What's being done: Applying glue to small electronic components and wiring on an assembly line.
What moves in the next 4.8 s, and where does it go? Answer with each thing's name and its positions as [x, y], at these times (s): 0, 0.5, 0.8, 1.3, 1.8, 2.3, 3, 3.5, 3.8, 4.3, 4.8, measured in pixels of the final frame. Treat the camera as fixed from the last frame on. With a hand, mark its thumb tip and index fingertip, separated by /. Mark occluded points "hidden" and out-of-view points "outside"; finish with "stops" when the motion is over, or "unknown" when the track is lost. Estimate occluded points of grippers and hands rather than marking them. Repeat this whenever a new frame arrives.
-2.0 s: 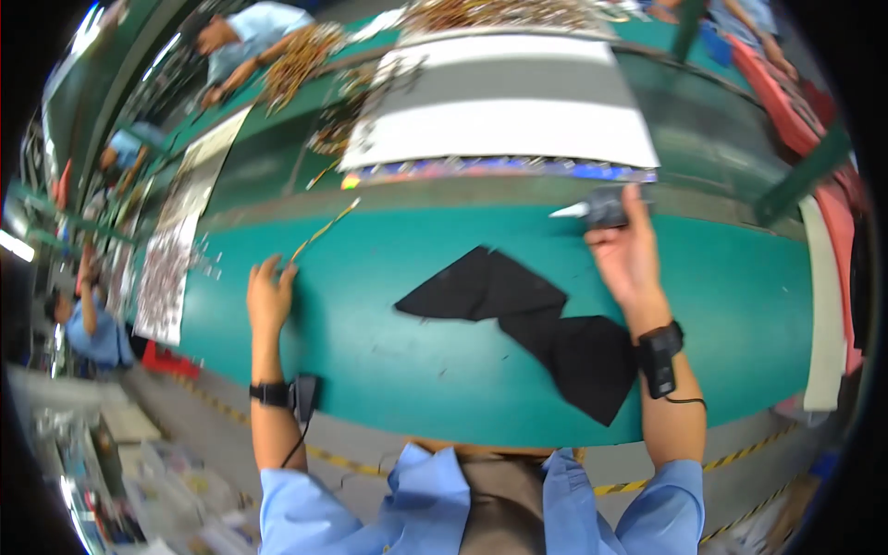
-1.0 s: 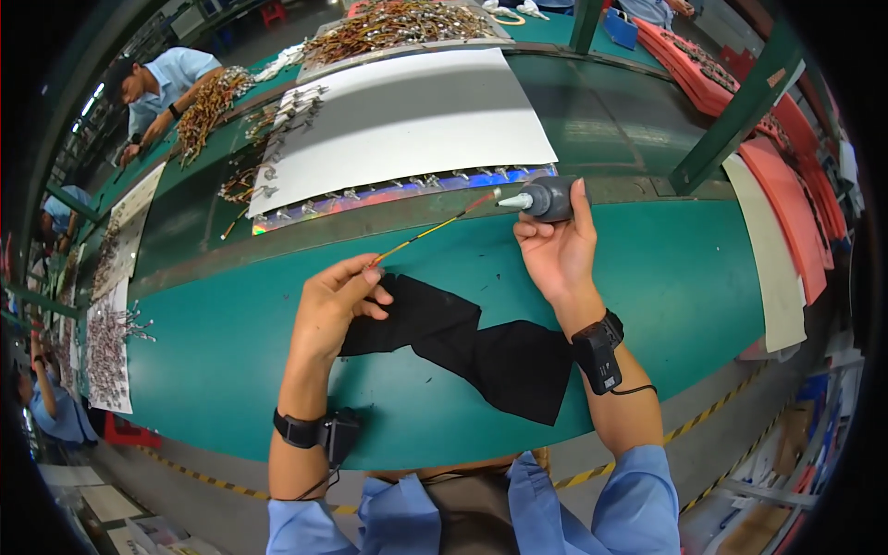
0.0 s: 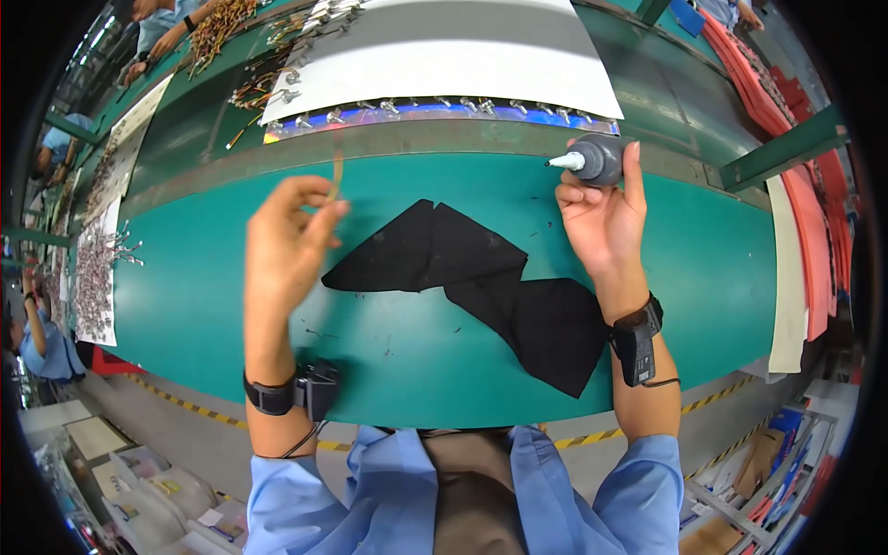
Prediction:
grey glue bottle with white nozzle: [594, 160] [582, 156] [560, 180] [542, 183] [547, 183] [530, 190] [522, 196] [571, 179] [596, 167] [586, 171] [592, 177]
potentiometer with red, yellow and black wires: [334, 198] [282, 266] [282, 266] [282, 266] [282, 266] [282, 266] [282, 266] [282, 266] [282, 266] [306, 245] [421, 214]
black cloth: [483, 284] [483, 284] [502, 299] [481, 289] [494, 286] [505, 302] [515, 309] [490, 292] stops
left hand: [340, 206]/[331, 196] [396, 228]/[374, 211] [397, 217]/[381, 229] [417, 203]/[428, 226] [435, 229]/[449, 232] [429, 238]/[427, 243] [445, 252]/[445, 254] [371, 219]/[362, 223] [253, 241]/[250, 236] [318, 247]/[308, 243] [422, 227]/[421, 193]
right hand: [638, 146]/[600, 146] [620, 139]/[583, 144] [599, 161]/[563, 169] [583, 159]/[534, 167] [565, 171]/[528, 179] [534, 181]/[516, 192] [550, 173]/[524, 193] [602, 161]/[566, 166] [629, 152]/[594, 146] [619, 158]/[583, 151] [633, 168]/[591, 155]

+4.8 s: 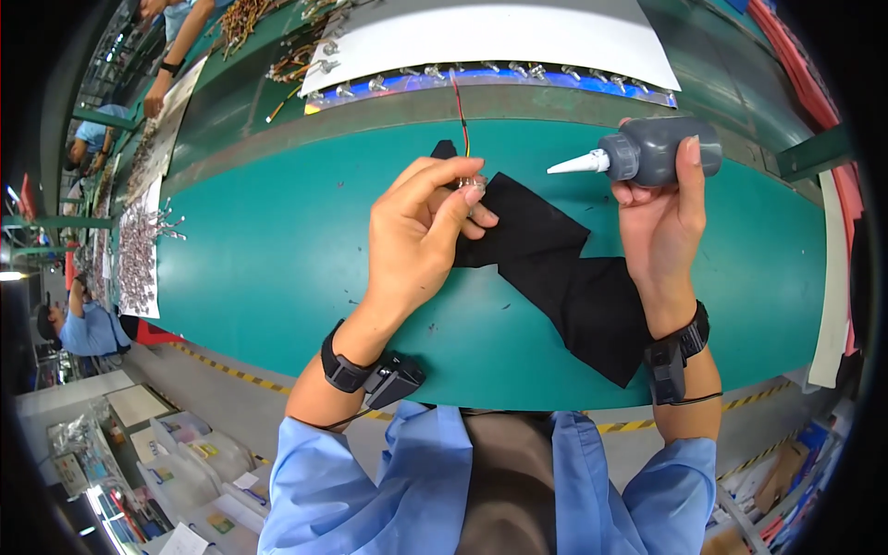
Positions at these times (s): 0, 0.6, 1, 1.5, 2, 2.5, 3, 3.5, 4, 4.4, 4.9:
grey glue bottle with white nozzle: [655, 151] [641, 162] [631, 172] [648, 188] [657, 200] [652, 201] [654, 197] [653, 193] [656, 193] [652, 187] [639, 165]
potentiometer with red, yellow and black wires: [472, 183] [475, 216] [472, 211] [479, 208] [484, 210] stops
left hand: [474, 197]/[473, 160] [465, 225]/[470, 202] [467, 221]/[471, 202] [488, 217]/[486, 195] [492, 224]/[490, 200] [491, 225]/[489, 204] [490, 222]/[488, 203] [489, 223]/[489, 198] [488, 221]/[492, 195] [485, 217]/[491, 193] [484, 214]/[495, 196]
right hand: [698, 145]/[653, 127] [671, 161]/[630, 129] [657, 170]/[620, 141] [678, 206]/[660, 138] [688, 228]/[675, 144] [679, 226]/[671, 143] [676, 222]/[669, 141] [665, 219]/[666, 141] [673, 215]/[669, 140] [672, 202]/[662, 140] [683, 151]/[626, 142]

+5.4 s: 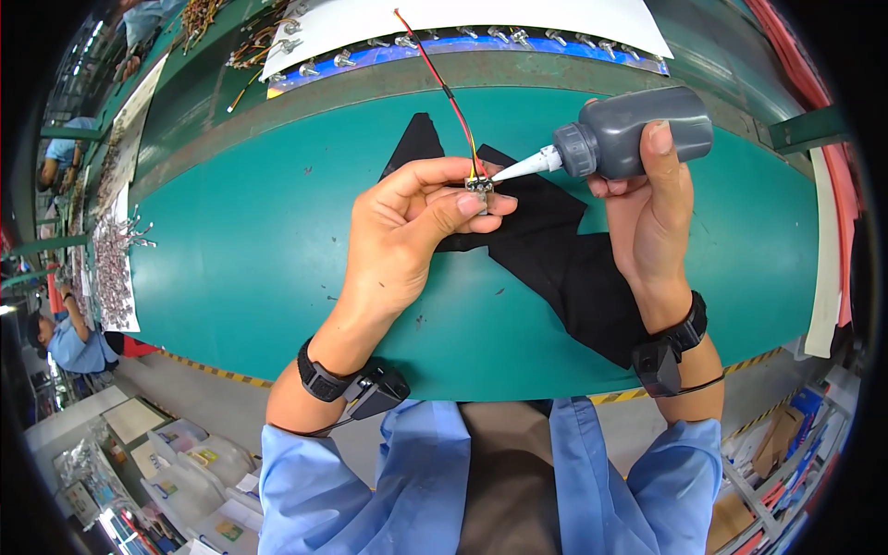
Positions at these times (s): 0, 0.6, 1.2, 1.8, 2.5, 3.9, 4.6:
grey glue bottle with white nozzle: [630, 135] [665, 106] [714, 54] [681, 12] outside [707, 41] [725, 88]
potentiometer with red, yellow and black wires: [480, 185] [473, 179] [394, 134] [309, 8] outside [285, 23] [285, 23]
left hand: [471, 192]/[483, 169] [466, 190]/[475, 166] [394, 146]/[386, 130] [314, 3]/[312, 12] outside/[330, 3] [280, 137]/[282, 136] [291, 244]/[297, 236]
right hand: [663, 124]/[619, 140] [677, 93]/[642, 93] [685, 78]/[657, 76] [682, 90]/[646, 81] [679, 97]/[645, 88] [675, 82]/[644, 78] [675, 74]/[649, 79]

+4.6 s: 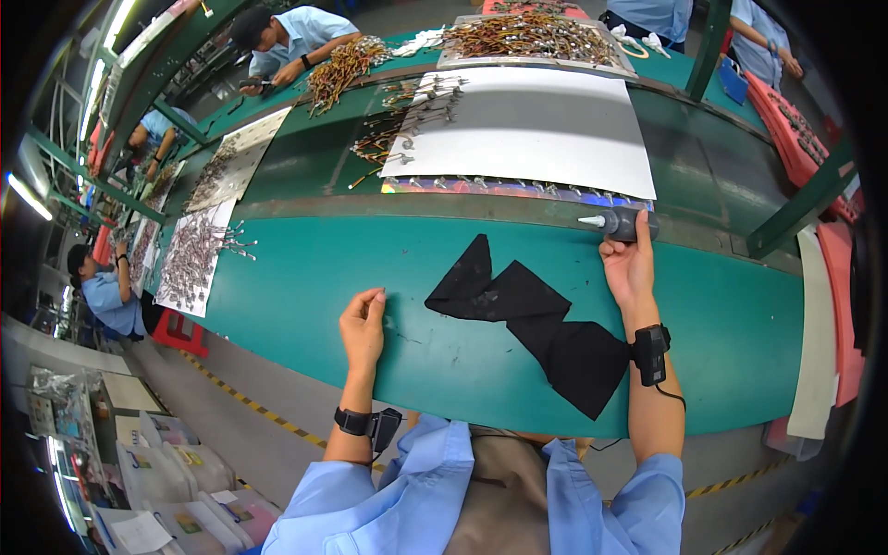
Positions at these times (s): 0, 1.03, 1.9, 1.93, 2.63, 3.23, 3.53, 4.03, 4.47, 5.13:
grey glue bottle with white nozzle: [624, 225] [731, 268] [726, 277] stops
left hand: [380, 295]/[383, 292] [383, 290]/[390, 291] [392, 309]/[392, 309] [392, 309]/[391, 309] [332, 336]/[335, 337] [333, 355]/[332, 360] [322, 366]/[320, 368] [246, 345]/[253, 346] [195, 332]/[201, 341] [199, 343]/[206, 348]
right hand: [646, 212]/[629, 218] [742, 279]/[720, 250] [712, 295]/[695, 276] [709, 294]/[693, 278] [663, 243]/[646, 236] [438, 213]/[452, 221] [360, 148]/[372, 160] [163, 154]/[171, 144] [80, 105]/[84, 81] [177, 33]/[189, 20]

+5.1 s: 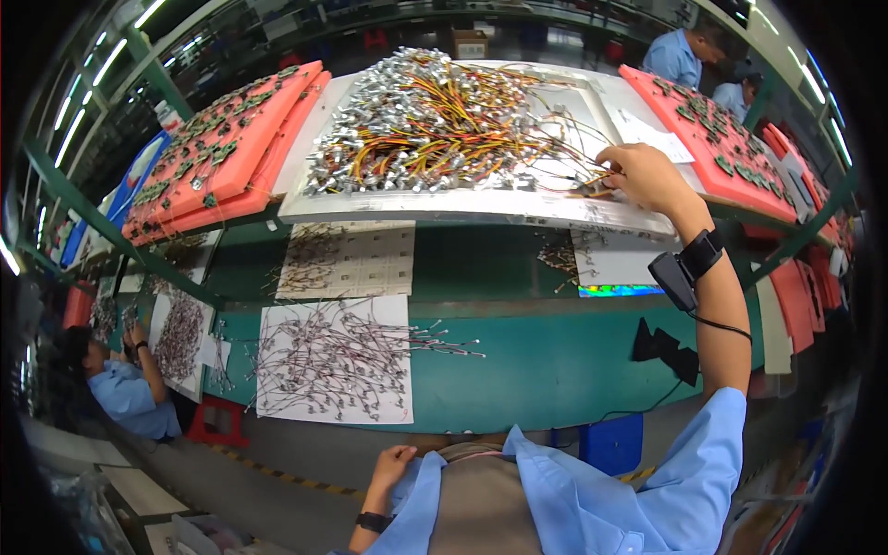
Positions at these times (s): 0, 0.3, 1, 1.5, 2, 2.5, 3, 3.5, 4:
bunch of wired potentiometers: [497, 136] [497, 136] [497, 136] [497, 136] [497, 136] [483, 138] [484, 145] [483, 144] [478, 125]
left hand: [413, 449]/[412, 451] [414, 436]/[412, 436] [401, 421]/[400, 422] [400, 427]/[400, 428] [399, 422]/[399, 423] [398, 419]/[400, 422] [405, 413]/[405, 416] [406, 411]/[406, 414] [405, 406]/[405, 407]
right hand: [609, 178]/[604, 162] [603, 155]/[598, 137] [444, 149]/[455, 69] [431, 164]/[446, 82] [426, 159]/[442, 82] [431, 161]/[440, 88] [432, 163]/[438, 90] [436, 156]/[441, 88] [432, 126]/[454, 86]

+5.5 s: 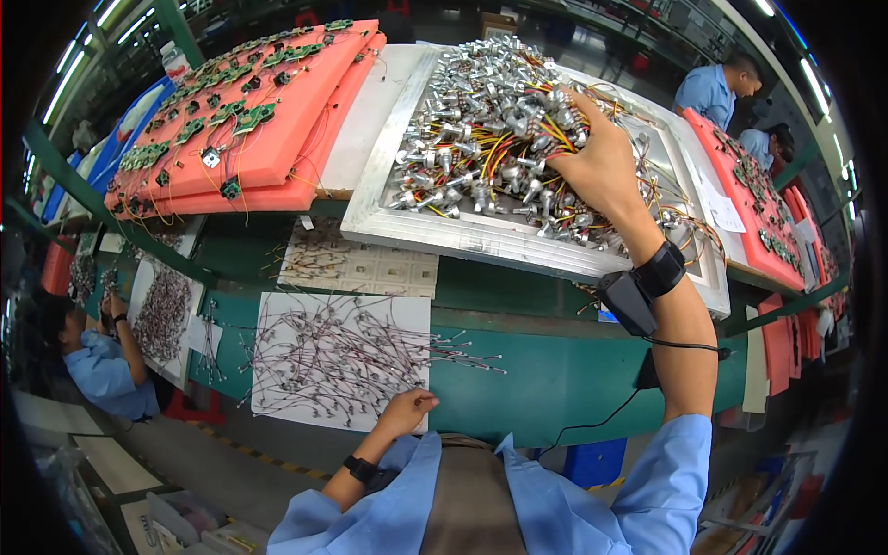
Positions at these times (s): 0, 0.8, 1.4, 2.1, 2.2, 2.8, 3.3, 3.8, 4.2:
bunch of wired potentiometers: [548, 139] [622, 75] [722, 86] [776, 159] [796, 214] [793, 373] [707, 409] [622, 391] [595, 367]
left hand: [436, 402]/[432, 399] [501, 313]/[511, 296] [618, 262]/[607, 219] [734, 26]/[731, 55] [790, 68]/[782, 71] [820, 277]/[835, 272] [708, 403]/[717, 351] [596, 381]/[607, 364] [567, 352]/[577, 343]
right hand: [555, 154]/[565, 97] [669, 42]/[672, 29] [761, 26]/[754, 15] unknown

